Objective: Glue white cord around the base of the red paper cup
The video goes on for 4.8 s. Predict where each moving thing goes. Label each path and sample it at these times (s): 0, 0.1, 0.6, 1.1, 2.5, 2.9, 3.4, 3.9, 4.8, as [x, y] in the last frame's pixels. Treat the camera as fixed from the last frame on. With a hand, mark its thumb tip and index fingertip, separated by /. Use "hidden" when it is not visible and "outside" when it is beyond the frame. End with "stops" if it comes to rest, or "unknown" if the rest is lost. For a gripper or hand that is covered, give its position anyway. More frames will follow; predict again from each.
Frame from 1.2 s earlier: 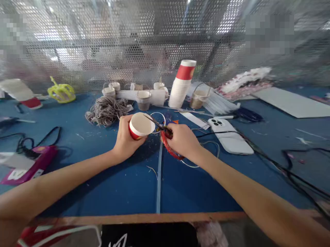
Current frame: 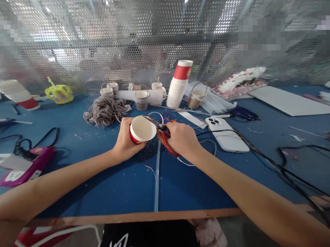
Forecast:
red-handled scissors: [162, 131] [162, 131] [163, 132] [165, 128] [165, 131] [168, 126] [167, 127] [167, 128] [166, 130]
left hand: [145, 137]/[140, 120] [145, 137]/[140, 120] [144, 139]/[140, 123] [145, 140]/[141, 123] [145, 141]/[142, 124] [145, 140]/[139, 120] [147, 143]/[143, 121] [147, 143]/[142, 122] [147, 147]/[143, 125]
right hand: [160, 130]/[165, 131] [162, 131]/[165, 132] [163, 132]/[165, 132] [161, 129]/[166, 131] [162, 131]/[166, 134] [165, 127]/[169, 128] [167, 128]/[169, 127] [169, 129]/[170, 129] [170, 130]/[168, 130]

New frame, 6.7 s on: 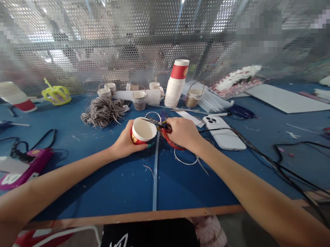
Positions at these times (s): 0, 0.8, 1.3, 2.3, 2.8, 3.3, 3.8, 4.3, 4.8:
red and white paper cup: [143, 132] [144, 133] [144, 131] [145, 136] [145, 137] [145, 137] [146, 136] [145, 137] [144, 138]
red-handled scissors: [164, 128] [163, 130] [168, 122] [165, 129] [163, 130] [163, 131] [164, 129] [164, 129] [162, 131]
left hand: [148, 145]/[141, 122] [147, 144]/[142, 125] [146, 147]/[146, 125] [148, 149]/[150, 127] [148, 151]/[150, 127] [147, 153]/[149, 136] [143, 150]/[150, 134] [141, 150]/[150, 136] [139, 150]/[149, 138]
right hand: [163, 129]/[167, 130] [163, 129]/[167, 130] [162, 121]/[167, 127] [162, 129]/[166, 130] [165, 130]/[165, 129] [164, 130]/[164, 132] [162, 130]/[165, 131] [161, 129]/[166, 128] [165, 131]/[164, 130]

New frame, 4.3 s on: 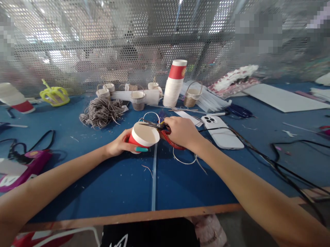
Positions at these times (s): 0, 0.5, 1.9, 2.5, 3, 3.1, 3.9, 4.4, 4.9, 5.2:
left hand: [140, 150]/[149, 136] [138, 150]/[148, 138] [145, 156]/[150, 132] [144, 157]/[149, 140] [142, 160]/[148, 141] [142, 159]/[148, 142] [139, 162]/[149, 143] [145, 154]/[150, 132] stops
right hand: [160, 129]/[165, 128] [163, 130]/[163, 130] [159, 130]/[163, 132] [161, 130]/[163, 134] [162, 132]/[161, 134] [160, 132]/[162, 135] [156, 132]/[161, 136] [160, 129]/[166, 128] stops

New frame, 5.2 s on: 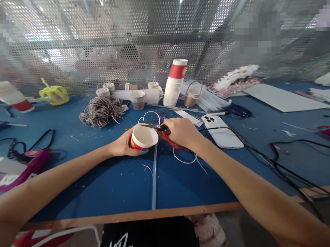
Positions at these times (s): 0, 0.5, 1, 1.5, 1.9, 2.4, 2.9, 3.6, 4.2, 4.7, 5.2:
red-handled scissors: [162, 130] [161, 130] [160, 132] [165, 122] [163, 128] [162, 129] [161, 130] [163, 128] [161, 131] [163, 128] [160, 132]
left hand: [145, 153]/[149, 131] [144, 154]/[149, 133] [143, 158]/[149, 137] [140, 150]/[147, 131] [145, 153]/[146, 124] [148, 152]/[146, 126] [148, 153]/[146, 129] [146, 153]/[148, 131] [146, 155]/[148, 133] [146, 154]/[148, 133] [145, 157]/[151, 133]
right hand: [162, 129]/[164, 129] [159, 130]/[164, 129] [162, 131]/[161, 131] [157, 123]/[166, 127] [159, 129]/[164, 131] [160, 129]/[163, 130] [160, 129]/[162, 132] [158, 130]/[164, 130] [160, 130]/[162, 131] [158, 129]/[164, 131] [157, 132]/[162, 133]

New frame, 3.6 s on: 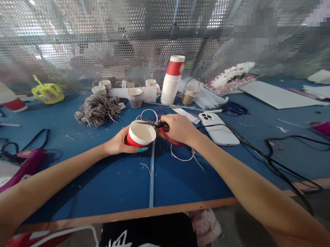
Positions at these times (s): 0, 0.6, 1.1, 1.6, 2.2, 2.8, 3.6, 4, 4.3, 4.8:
red and white paper cup: [141, 134] [141, 136] [141, 135] [141, 138] [140, 138] [140, 140] [139, 143] [139, 145] stops
red-handled scissors: [160, 126] [158, 129] [160, 126] [158, 129] [157, 131] [156, 133] [155, 135] stops
left hand: [144, 151]/[146, 129] [144, 153]/[145, 131] [144, 152]/[146, 131] [142, 155]/[149, 131] [140, 156]/[147, 136] [137, 158]/[147, 136] [132, 160]/[145, 142] [130, 160]/[146, 144] [130, 160]/[144, 147] [129, 162]/[145, 148]
right hand: [156, 128]/[161, 128] [158, 128]/[160, 129] [156, 127]/[161, 129] [155, 130]/[160, 130] [156, 129]/[161, 134] [155, 132]/[158, 136] [158, 133]/[157, 136] [157, 135]/[154, 135] [157, 134]/[154, 136] [155, 135]/[154, 136]

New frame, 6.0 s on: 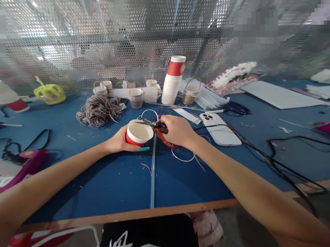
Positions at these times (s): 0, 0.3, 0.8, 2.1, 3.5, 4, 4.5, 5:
red and white paper cup: [139, 134] [140, 137] [139, 138] [139, 140] [137, 144] [138, 142] [139, 134] [139, 136]
red-handled scissors: [159, 127] [157, 129] [156, 130] [156, 133] [154, 134] [158, 127] [160, 125] [157, 131]
left hand: [144, 151]/[144, 124] [143, 154]/[147, 127] [141, 156]/[147, 130] [140, 157]/[148, 134] [133, 162]/[146, 147] [133, 160]/[145, 142] [135, 147]/[144, 130] [139, 155]/[147, 130]
right hand: [157, 128]/[160, 127] [157, 130]/[158, 128] [156, 132]/[157, 127] [162, 132]/[158, 129] [160, 134]/[156, 132] [152, 129]/[159, 132] [156, 127]/[162, 130] [155, 130]/[159, 132]

